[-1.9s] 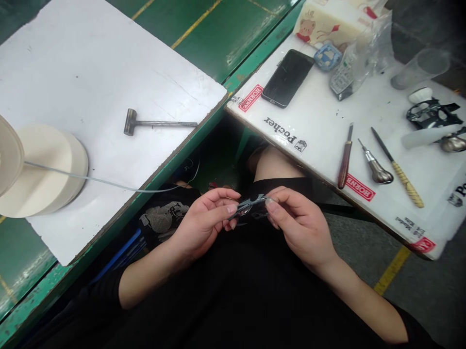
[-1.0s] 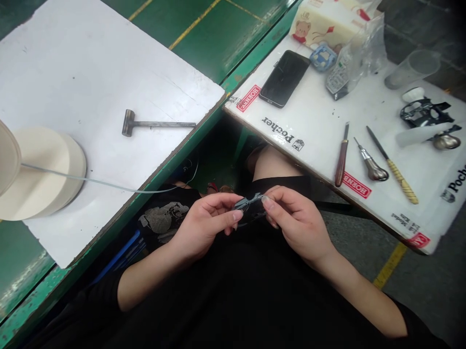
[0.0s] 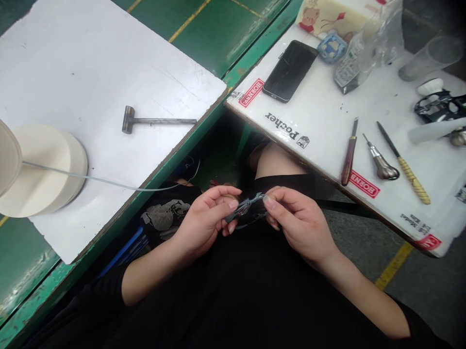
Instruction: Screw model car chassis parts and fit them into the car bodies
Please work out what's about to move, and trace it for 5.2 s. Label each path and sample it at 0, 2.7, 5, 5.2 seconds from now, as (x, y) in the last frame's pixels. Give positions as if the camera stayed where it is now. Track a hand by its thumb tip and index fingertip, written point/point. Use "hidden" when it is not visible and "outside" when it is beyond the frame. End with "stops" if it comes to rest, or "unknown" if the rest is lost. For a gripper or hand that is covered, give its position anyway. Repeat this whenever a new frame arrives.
dark grey model car body: (441, 107) (441, 107) hidden (434, 101)
translucent plastic dropper: (437, 130) hidden (412, 61) (413, 66)

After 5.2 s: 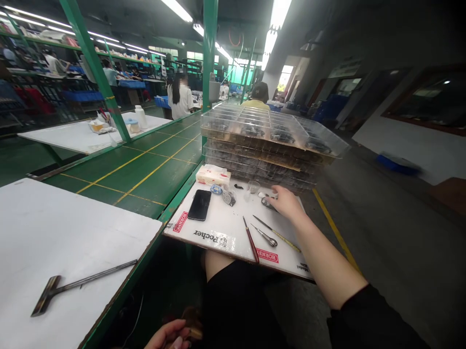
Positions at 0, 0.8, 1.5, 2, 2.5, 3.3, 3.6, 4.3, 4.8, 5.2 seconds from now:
dark grey model car body: (268, 202) (270, 207) (179, 318) outside (200, 348) (200, 340) (198, 338) (198, 340) (197, 344) (200, 336)
right hand: (264, 196)/(267, 190) (273, 206)/(277, 208) (196, 343)/outside outside/(188, 341) (201, 318)/(199, 314) (203, 311)/(203, 310) (205, 312)/(206, 310) (206, 317)/(208, 316) (207, 316)/(208, 315) (206, 312)/(206, 314)

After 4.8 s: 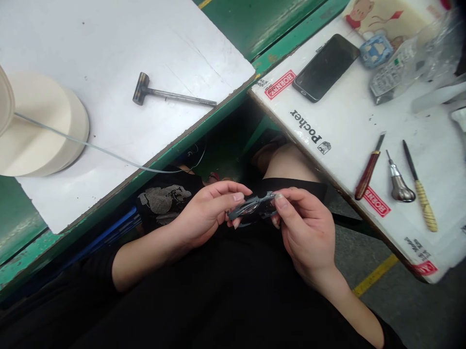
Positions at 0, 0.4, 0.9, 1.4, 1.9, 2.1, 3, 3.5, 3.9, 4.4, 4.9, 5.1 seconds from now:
dark grey model car body: (254, 207) (260, 205) (258, 207) (260, 205) (263, 203) (264, 201) (260, 207) (263, 202) (260, 205) (273, 206) (273, 212) (278, 210)
left hand: (250, 195)/(251, 195) (257, 214)/(256, 199) (254, 200)/(250, 195) (260, 221)/(259, 196) (266, 222)/(259, 201) (264, 224)/(262, 195) (257, 197)/(253, 196) (260, 219)/(262, 186) (255, 195)/(252, 194) (249, 222)/(269, 226) (245, 230)/(258, 242) (250, 226)/(267, 237)
right hand: (274, 198)/(273, 196) (276, 194)/(273, 195) (274, 201)/(270, 200) (262, 196)/(264, 196) (265, 195)/(268, 197) (278, 188)/(275, 199) (279, 195)/(274, 209) (280, 188)/(274, 205) (280, 191)/(274, 207) (296, 218)/(286, 190) (290, 242)/(295, 196) (308, 242)/(302, 198)

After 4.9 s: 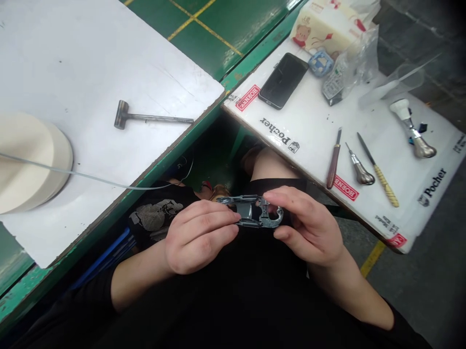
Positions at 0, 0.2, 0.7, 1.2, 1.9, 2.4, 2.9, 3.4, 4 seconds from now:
dark grey model car body: (251, 211) (253, 209) (254, 211) (254, 217) (254, 221) (254, 224) (256, 229) stops
left hand: (232, 232)/(242, 241) (235, 228)/(247, 234) (236, 226)/(239, 222) (237, 227)/(238, 207) (240, 231)/(241, 210) (238, 231)/(238, 207) (241, 241)/(244, 216) (246, 241)/(246, 222) (250, 243)/(257, 220)
right hand: (269, 235)/(262, 195) (281, 233)/(267, 196) (269, 221)/(264, 198) (264, 220)/(260, 200) (271, 221)/(269, 206) (273, 226)/(268, 209) (276, 221)/(276, 229) (277, 220)/(279, 226) (272, 219)/(280, 228)

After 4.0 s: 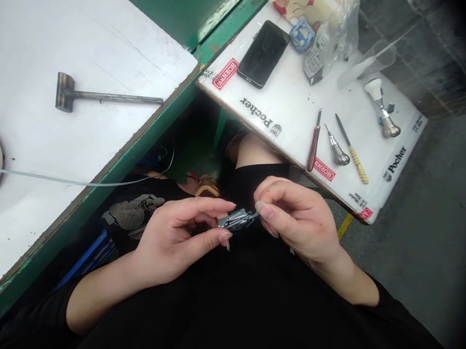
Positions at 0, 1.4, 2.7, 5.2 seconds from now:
left hand: (231, 234)/(238, 209) (244, 250)/(239, 252) (246, 259)/(238, 250) unknown
right hand: (252, 207)/(262, 216) (234, 239)/(247, 240) (221, 238)/(249, 246) unknown

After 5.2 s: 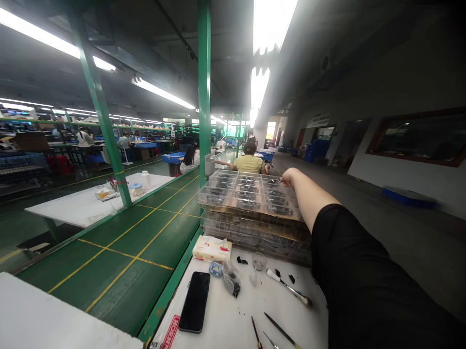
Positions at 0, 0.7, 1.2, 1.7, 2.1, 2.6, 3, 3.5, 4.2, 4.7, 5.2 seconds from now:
dark grey model car body: hidden hidden hidden (225, 284) outside outside outside hidden hidden outside hidden
craft knife with red-brown handle: (256, 333) (256, 333) (256, 333) (256, 333) (256, 333) outside outside outside outside outside outside

